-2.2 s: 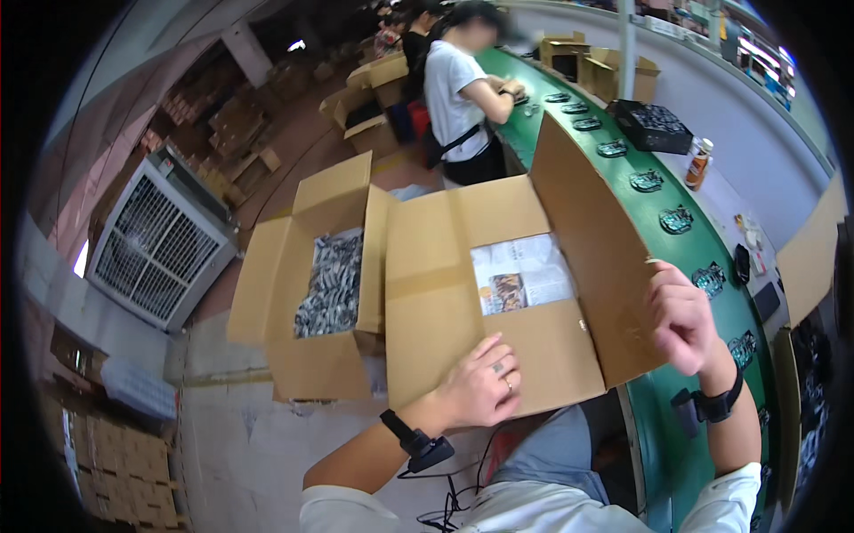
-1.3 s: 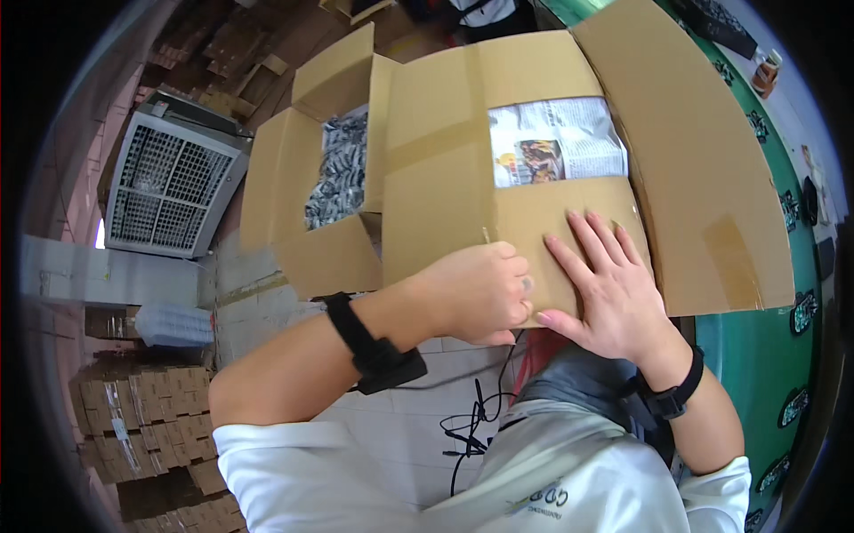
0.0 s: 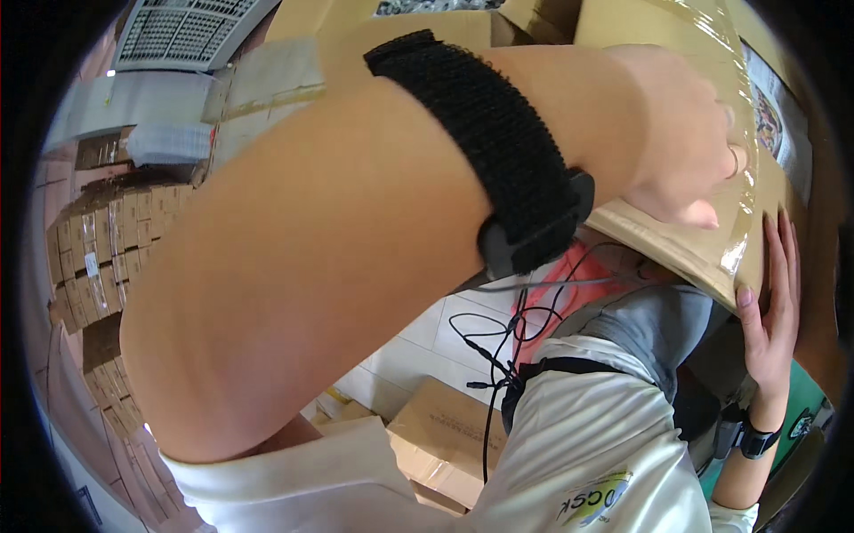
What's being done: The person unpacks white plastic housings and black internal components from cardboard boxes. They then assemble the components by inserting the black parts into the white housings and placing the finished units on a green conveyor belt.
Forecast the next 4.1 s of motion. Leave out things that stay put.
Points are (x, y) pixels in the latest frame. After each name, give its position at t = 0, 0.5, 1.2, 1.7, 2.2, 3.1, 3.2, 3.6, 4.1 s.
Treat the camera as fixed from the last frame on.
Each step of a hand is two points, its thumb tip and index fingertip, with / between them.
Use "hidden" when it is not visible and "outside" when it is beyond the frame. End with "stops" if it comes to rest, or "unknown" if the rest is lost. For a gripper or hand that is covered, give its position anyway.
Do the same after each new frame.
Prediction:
cardboard box of white housings: (741, 147) (738, 151) (710, 138) (716, 132) (723, 125) (772, 115) (786, 120) (783, 103) (695, 83)
left hand: (709, 208)/(709, 153) (698, 200)/(722, 149) (489, 394)/(490, 410) (494, 392)/(494, 402) (499, 388)/(492, 389) (673, 242)/(685, 205) (692, 184)/(696, 139) (739, 182)/(738, 128) (711, 3)/outside
right hand: (746, 284)/(773, 222) (752, 265)/(773, 209) (751, 273)/(774, 218) unknown

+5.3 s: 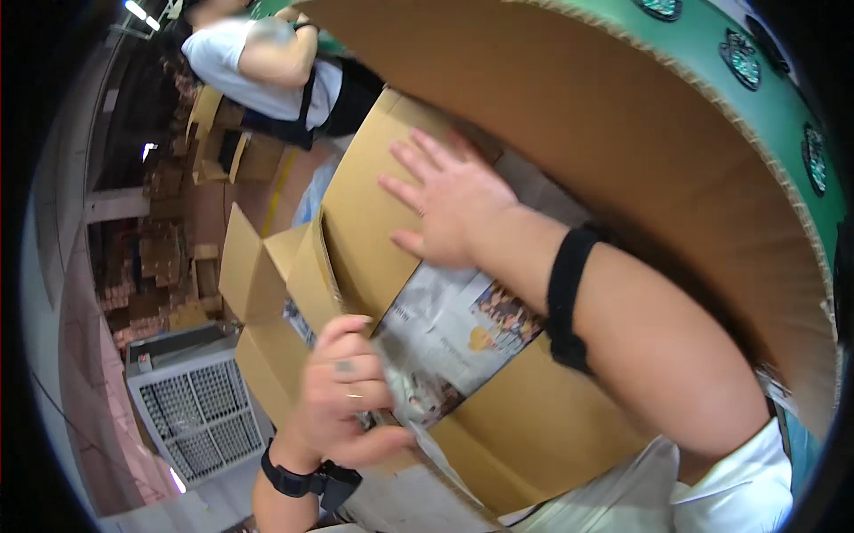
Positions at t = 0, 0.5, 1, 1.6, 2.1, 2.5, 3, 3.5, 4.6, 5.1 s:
cardboard box of white housings: (480, 320) (472, 321) (478, 303) (449, 329) (440, 339) (441, 320) (466, 308) (452, 364) (507, 359) (514, 352)
newspaper cover sheet: (460, 333) (460, 333) (460, 333) (460, 333) (460, 333) (460, 333) (460, 333) outside (662, 425) (424, 521)
left hand: (414, 428)/(387, 408) (451, 355)/(448, 354) (442, 294)/(439, 291) (344, 216)/(329, 240) (294, 400)/(265, 369) (403, 415)/(370, 411) (429, 406)/(389, 400) (434, 416)/(413, 394) (631, 433)/(632, 420) (445, 510)/(430, 507)
right hand: (396, 235)/(385, 176) (463, 277)/(479, 192) (491, 323)/(481, 281) (403, 258)/(394, 199) (419, 253)/(407, 184) (437, 278)/(423, 209) (539, 355)/(536, 291) outside/(691, 527) (701, 376)/(684, 377) (714, 369)/(714, 314)

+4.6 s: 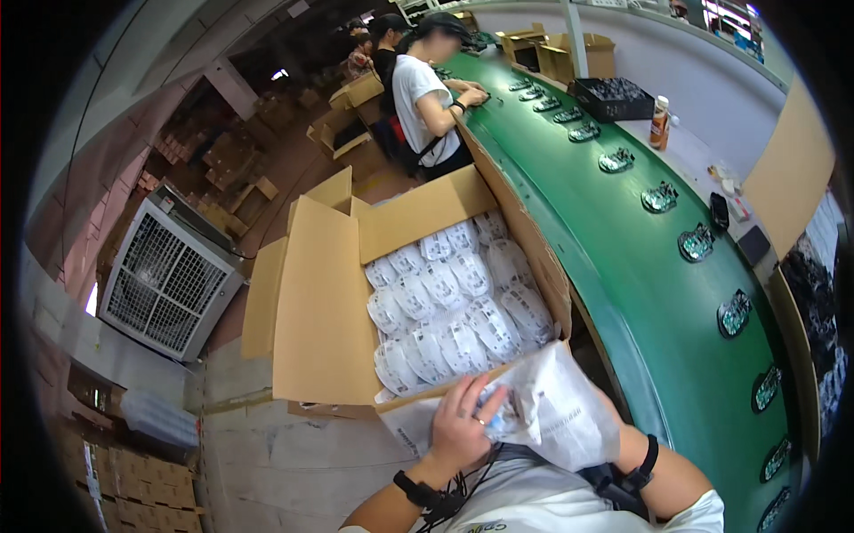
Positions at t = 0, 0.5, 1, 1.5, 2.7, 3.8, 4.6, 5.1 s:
cardboard box of white housings: (447, 300) (458, 319) (533, 301) (473, 331) (444, 310) (443, 310) (453, 305) (461, 305)
newspaper cover sheet: (520, 410) (294, 441) (417, 343) hidden hidden hidden hidden hidden
left hand: (495, 425)/(499, 392) (315, 444)/(303, 439) (425, 381)/(422, 375) (431, 389)/(425, 381) (346, 394)/(345, 389) (382, 398)/(379, 394) (361, 323)/(360, 323) (370, 306)/(361, 302)
right hand: (563, 395)/(549, 391) (576, 399)/(582, 349) (602, 389)/(615, 347) (585, 426)/(599, 385) (582, 320)/(614, 289) (518, 396)/(522, 349) (523, 401)/(547, 370) (522, 406)/(547, 375)

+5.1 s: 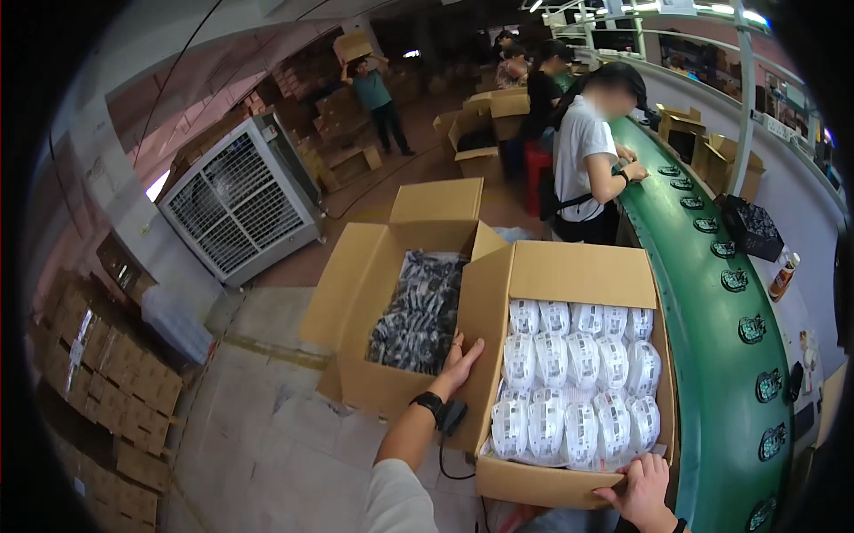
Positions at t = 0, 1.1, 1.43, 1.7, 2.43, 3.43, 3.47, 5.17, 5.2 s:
left hand: (478, 339)/(463, 327) (498, 420)/(498, 382) (506, 354)/(491, 317) (596, 419)/(615, 375) outside/(586, 531) (679, 524)/(670, 522) (678, 523)/(670, 521) (538, 432)/(521, 387) (537, 432)/(519, 387)
right hand: (594, 493)/(627, 473) (599, 481)/(627, 471) (597, 489)/(618, 472) (593, 478)/(610, 462) outside outside outside (591, 419)/(631, 403) (591, 421)/(631, 404)

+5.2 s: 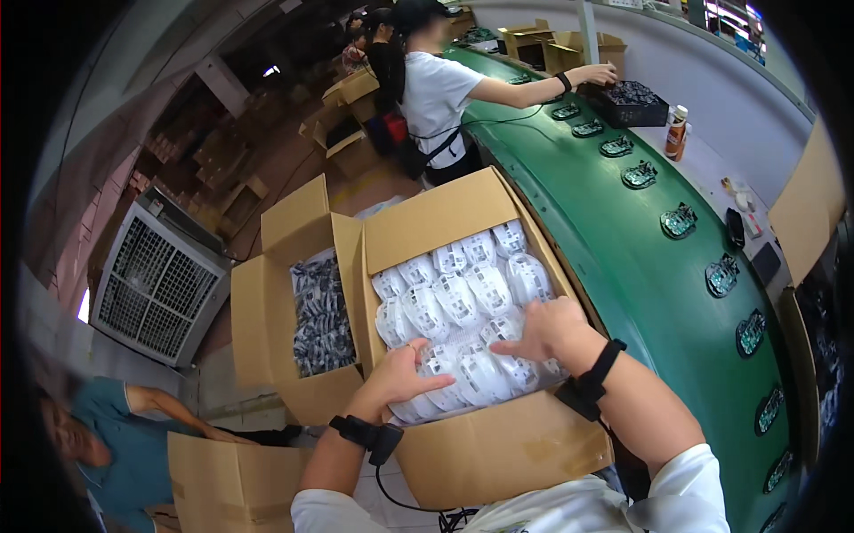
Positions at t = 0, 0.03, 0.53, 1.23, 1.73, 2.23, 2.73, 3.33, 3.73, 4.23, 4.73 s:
bunch of white plastic housings: (478, 373) (476, 372) (478, 373) (473, 354) (485, 370) (508, 326) (625, 211) (613, 182) stops
left hand: (450, 384)/(424, 347) (450, 384)/(423, 347) (460, 391)/(437, 354) (369, 308)/(404, 311) (429, 343)/(457, 358) (437, 287)/(483, 285) (595, 161)/(593, 179) (594, 233)/(613, 195) (463, 282)/(442, 265) (448, 327)/(416, 302) (455, 354)/(420, 313)
right hand: (495, 352)/(542, 320) (495, 354)/(542, 321) (504, 369)/(541, 326) (498, 308)/(512, 309) (499, 334)/(494, 331) (530, 318)/(522, 280) (647, 194)/(645, 194) (618, 287)/(626, 251) (583, 290)/(581, 266) (493, 300)/(520, 260) (503, 300)/(519, 279)

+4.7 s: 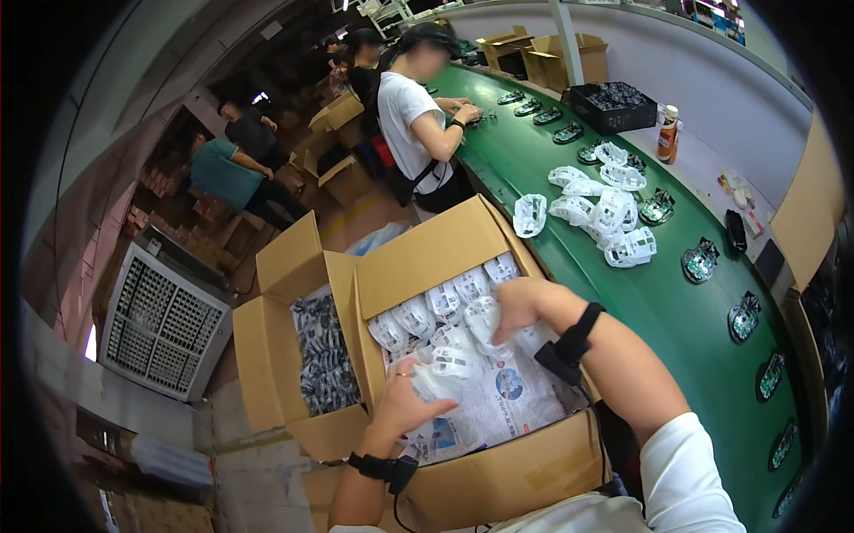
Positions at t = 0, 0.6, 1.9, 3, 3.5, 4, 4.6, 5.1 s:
bunch of white plastic housings: (456, 357) (466, 360) (557, 302) (622, 243) stops
single white plastic housing: hidden hidden hidden (683, 222) (684, 205) (642, 202) hidden hidden
single white plastic housing: hidden hidden (433, 303) hidden (422, 305) (419, 294) (531, 147) (556, 162)
left hand: (451, 401)/(414, 360) (424, 334)/(431, 330) (567, 350)/(557, 285) (501, 333)/(472, 290) (484, 354)/(466, 323) (468, 331)/(457, 311) (583, 185)/(561, 166) (585, 173)/(564, 137)
right hand: (497, 344)/(514, 318) (467, 329)/(481, 311) (569, 332)/(557, 276) (679, 298)/(693, 254) (683, 222)/(687, 204) (636, 213)/(649, 181) (691, 472)/(695, 457) (690, 489)/(694, 485)

